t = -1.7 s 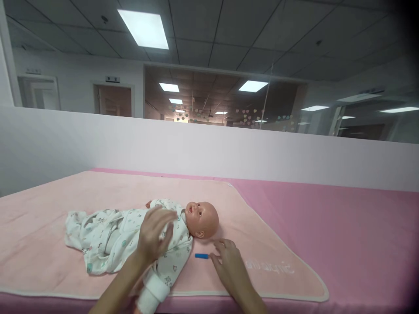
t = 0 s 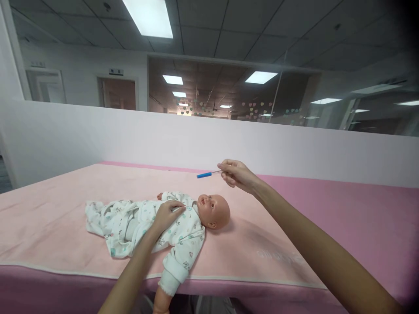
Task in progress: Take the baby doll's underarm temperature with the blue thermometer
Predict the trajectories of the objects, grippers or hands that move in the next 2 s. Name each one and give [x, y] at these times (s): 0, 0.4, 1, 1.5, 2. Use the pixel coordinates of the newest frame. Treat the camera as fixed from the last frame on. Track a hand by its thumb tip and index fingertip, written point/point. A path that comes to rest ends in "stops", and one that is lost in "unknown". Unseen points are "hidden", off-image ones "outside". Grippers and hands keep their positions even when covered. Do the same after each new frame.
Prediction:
blue-capped thermometer: [213, 173] [217, 156] [221, 164] [205, 170] [209, 185]
right hand: [214, 170]/[221, 174] [214, 149]/[222, 156] [218, 158]/[228, 163] [206, 162]/[217, 165] [205, 167]/[216, 173]

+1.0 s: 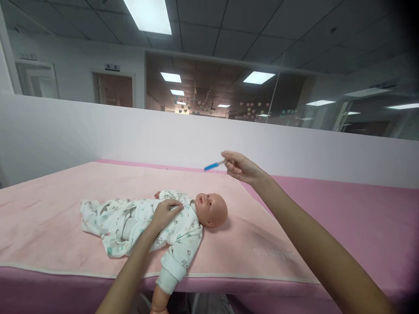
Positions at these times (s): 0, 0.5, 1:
blue-capped thermometer: [220, 163] [203, 169] [208, 184]
right hand: [217, 157]/[227, 162] [204, 161]/[216, 164] [203, 166]/[214, 172]

